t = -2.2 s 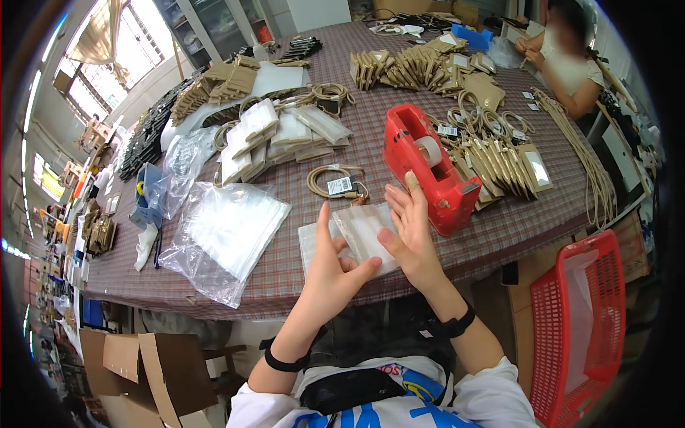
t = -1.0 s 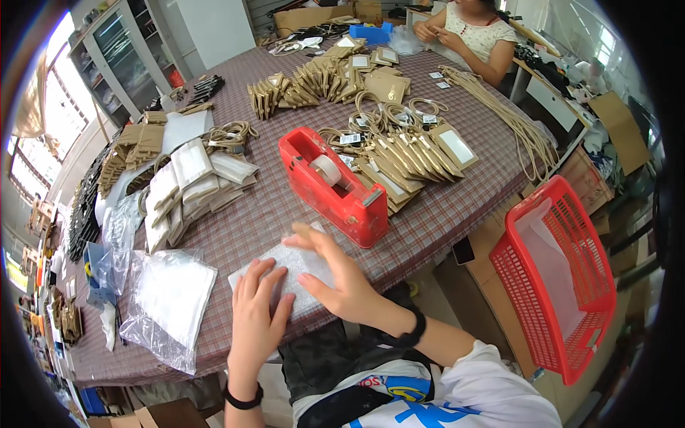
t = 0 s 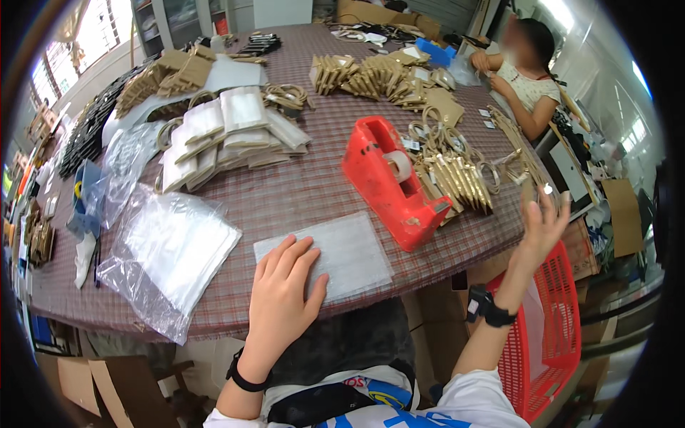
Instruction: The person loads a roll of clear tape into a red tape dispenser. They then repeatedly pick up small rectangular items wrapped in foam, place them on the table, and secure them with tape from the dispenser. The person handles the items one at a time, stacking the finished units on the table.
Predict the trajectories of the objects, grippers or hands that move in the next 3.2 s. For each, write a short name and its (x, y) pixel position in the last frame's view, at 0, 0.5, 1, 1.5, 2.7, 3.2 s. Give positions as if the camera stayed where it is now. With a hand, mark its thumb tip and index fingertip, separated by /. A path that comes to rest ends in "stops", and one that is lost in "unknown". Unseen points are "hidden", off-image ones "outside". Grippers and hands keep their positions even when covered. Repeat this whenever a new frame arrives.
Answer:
tan card holder with lanyard: (538, 198) (327, 217) (325, 256) (325, 259) stops
white foam wrapping sheet: (332, 259) (332, 259) (332, 259) (332, 259) (355, 241) (351, 247)
left hand: (322, 278)/(315, 253) (313, 274)/(309, 265) (293, 262)/(286, 246) (330, 297)/(299, 233) (331, 301)/(301, 234) (328, 302)/(304, 236)
right hand: (529, 199)/(562, 189) (324, 240)/(360, 158) (320, 277)/(343, 226) (367, 257)/(377, 206) (364, 253)/(389, 195) (373, 260)/(388, 211)

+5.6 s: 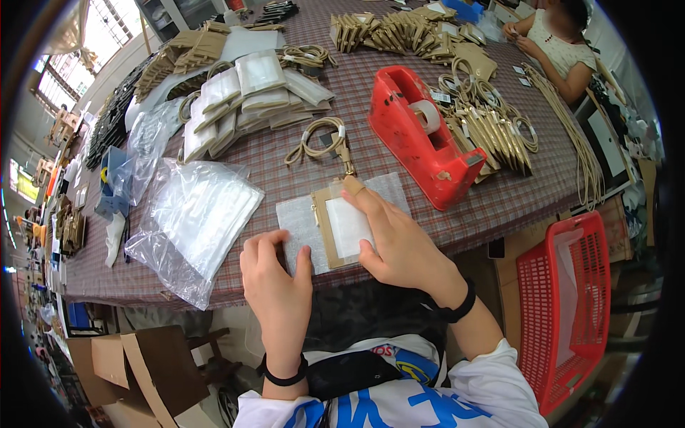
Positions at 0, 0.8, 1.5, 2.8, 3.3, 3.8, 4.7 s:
white foam wrapping sheet: (304, 233) (324, 227) (342, 222) (352, 227) (357, 223) stops
left hand: (301, 250)/(282, 237) (327, 235)/(313, 227) (354, 238)/(344, 226) (377, 248)/(365, 204) (380, 248)/(356, 195) (381, 254)/(329, 188) (380, 256)/(328, 188)
right hand: (364, 243)/(349, 186) (367, 242)/(351, 180) (372, 247)/(356, 184) (352, 188)/(332, 149) (366, 183)/(368, 137) (384, 209)/(374, 198) (398, 206)/(385, 198)

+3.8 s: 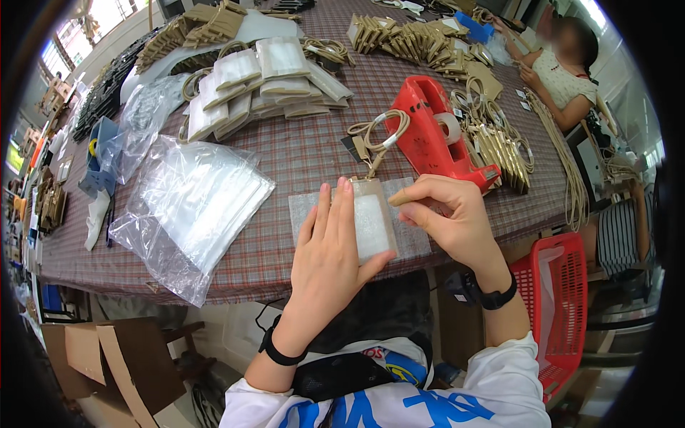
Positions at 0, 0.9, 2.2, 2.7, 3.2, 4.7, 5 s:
tan card holder with lanyard: (367, 221) (370, 222) (371, 222) (370, 223) (363, 223) (239, 63) (233, 66)
white foam wrapping sheet: (368, 225) (371, 225) (371, 225) (371, 226) (363, 227) (239, 63) (233, 66)
left hand: (387, 256)/(345, 186) (385, 259)/(343, 186) (383, 258)/(338, 187) (385, 259)/(340, 186) (380, 257)/(339, 186) (248, 104)/(242, 78) (346, 262)/(343, 223)
right hand: (403, 213)/(394, 201) (416, 210)/(403, 201) (484, 160)/(479, 167) (497, 207)/(492, 203) (373, 247)/(360, 186) (377, 236)/(379, 213) (400, 235)/(397, 218)

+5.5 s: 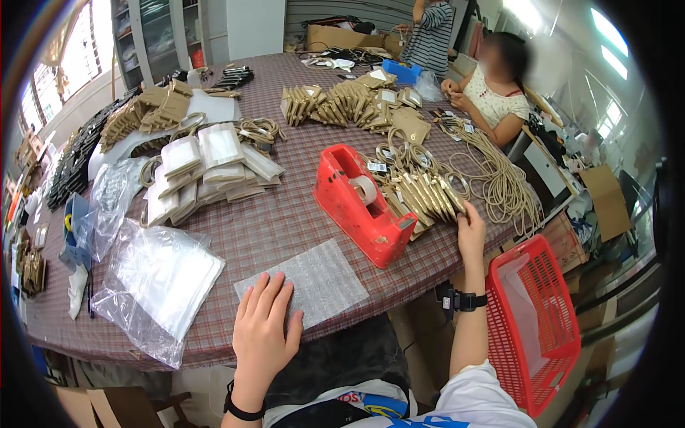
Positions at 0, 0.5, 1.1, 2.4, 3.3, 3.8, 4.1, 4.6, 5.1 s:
tan card holder with lanyard: (454, 198) (500, 219) (294, 292) (303, 294) (297, 294) (296, 294) (293, 286) (294, 288) (306, 290)
white foam wrapping sheet: (310, 285) (310, 285) (310, 285) (320, 280) (260, 306) (270, 300) (298, 290) (301, 291) (312, 291)
left hand: (297, 314)/(288, 287) (299, 313)/(288, 288) (271, 302)/(253, 268) (311, 327)/(272, 272) (271, 306)/(231, 287) (266, 295)/(241, 276) (301, 301)/(288, 284) (300, 314)/(283, 280) (305, 313)/(286, 278)
right hand: (462, 211)/(462, 198) (500, 233)/(490, 210) (319, 320)/(305, 304) (339, 279)/(324, 274) (315, 315)/(304, 286) (315, 314)/(304, 284) (313, 315)/(303, 282) (313, 315)/(303, 284) (404, 216)/(398, 213)

